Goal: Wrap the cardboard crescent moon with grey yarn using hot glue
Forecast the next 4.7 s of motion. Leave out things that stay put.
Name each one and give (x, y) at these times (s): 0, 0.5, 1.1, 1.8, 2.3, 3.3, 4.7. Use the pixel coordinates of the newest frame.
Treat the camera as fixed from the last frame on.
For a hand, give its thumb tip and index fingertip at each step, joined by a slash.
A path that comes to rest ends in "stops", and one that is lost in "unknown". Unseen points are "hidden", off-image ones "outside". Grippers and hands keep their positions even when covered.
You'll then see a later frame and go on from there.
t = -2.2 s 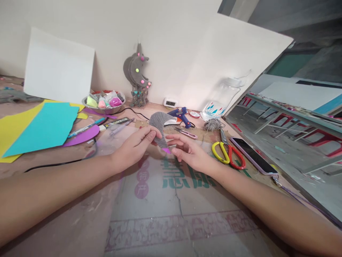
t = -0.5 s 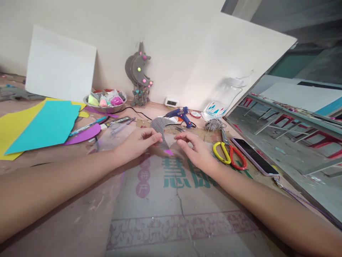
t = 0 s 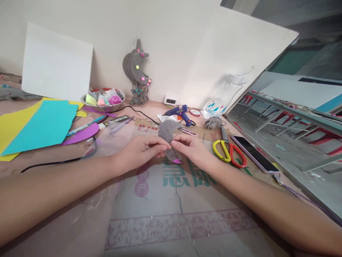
grey yarn-wrapped crescent moon with purple tip: (167, 133) (175, 128) (171, 129) (171, 129) (170, 130) (160, 122) (145, 127)
left hand: (165, 146)/(167, 151) (162, 146)/(169, 128) (164, 154)/(171, 146) (164, 153)/(171, 147) (164, 144)/(168, 135) (155, 132)/(156, 130) (159, 130)/(159, 132)
right hand: (171, 142)/(173, 147) (179, 132)/(180, 140) (173, 136)/(176, 145) (172, 137)/(175, 144) (174, 136)/(175, 143) (168, 147)/(168, 142) (172, 148)/(174, 150)

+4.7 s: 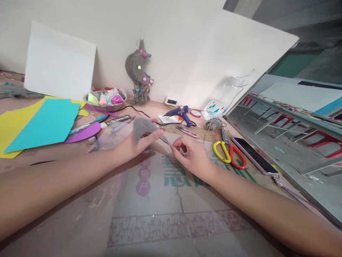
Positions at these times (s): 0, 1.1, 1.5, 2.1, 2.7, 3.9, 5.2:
grey yarn-wrapped crescent moon with purple tip: (147, 127) (156, 128) (156, 125) (156, 124) (153, 122) stops
left hand: (162, 130)/(161, 132) (166, 140)/(157, 149) (167, 137)/(155, 148) (166, 136)/(156, 148) (163, 131)/(154, 145) stops
right hand: (174, 148)/(175, 150) (166, 144)/(168, 149) (166, 144)/(169, 147) (171, 140)/(168, 148) (177, 138)/(176, 140) (179, 135)/(177, 140) (178, 141)/(174, 143)

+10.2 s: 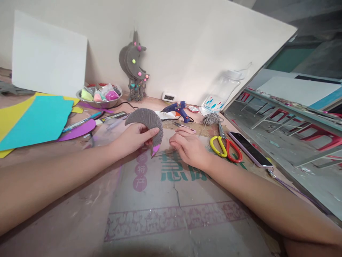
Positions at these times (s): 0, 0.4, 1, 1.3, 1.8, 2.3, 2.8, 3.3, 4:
blue hot glue gun: (177, 107) (177, 107) (177, 107) (177, 107) (177, 107) (177, 107) (177, 107) (177, 107) (189, 94)
left hand: (161, 129)/(151, 141) (161, 129)/(151, 141) (161, 129)/(151, 142) (161, 130)/(151, 142) (162, 129)/(151, 142) (161, 129)/(151, 141) (160, 129)/(151, 142) (155, 123)/(152, 140) (154, 123)/(153, 140)
right hand: (173, 143)/(172, 146) (173, 143)/(171, 146) (173, 143)/(172, 147) (173, 143)/(171, 147) (174, 141)/(172, 145) (174, 141)/(172, 144) (185, 125)/(182, 132) unknown

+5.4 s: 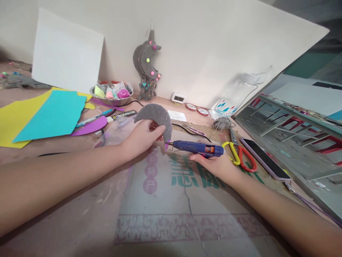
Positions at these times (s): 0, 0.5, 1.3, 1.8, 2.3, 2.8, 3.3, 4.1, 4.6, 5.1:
blue hot glue gun: (199, 148) (198, 149) (198, 149) (199, 148) (201, 147) (201, 145) (202, 145) (204, 145) (207, 136) (205, 100)
right hand: (189, 155)/(197, 156) (188, 156)/(194, 156) (188, 155)/(194, 156) (189, 154)/(195, 155) (190, 152)/(194, 152) (191, 151)/(195, 150) (191, 151)/(194, 148) (192, 149)/(196, 148) (197, 142)/(198, 146) (200, 107)/(201, 106)

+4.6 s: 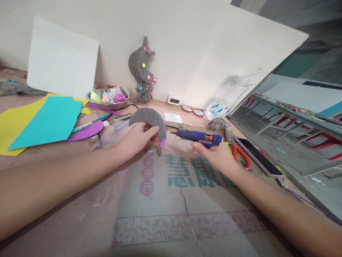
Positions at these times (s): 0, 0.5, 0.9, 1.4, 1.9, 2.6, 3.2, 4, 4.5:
grey yarn-wrapped crescent moon with purple tip: (153, 118) (155, 118) (155, 117) (154, 117) (155, 118) (156, 119) (156, 119) (159, 121) (160, 122)
blue hot glue gun: (199, 137) (198, 102) (185, 111) stops
left hand: (160, 127)/(158, 137) (160, 128)/(158, 138) (159, 128)/(158, 138) (160, 127)/(157, 136) (160, 129)/(157, 138) (160, 131)/(159, 141) (162, 131)/(159, 142) (163, 133)/(160, 143) (164, 135)/(161, 145)
right hand: (191, 142)/(193, 146) (193, 109)/(195, 108) (183, 116)/(187, 118) (181, 137)/(179, 138) (170, 148)/(168, 153) (180, 138)/(180, 136) (173, 147)/(173, 146) stops

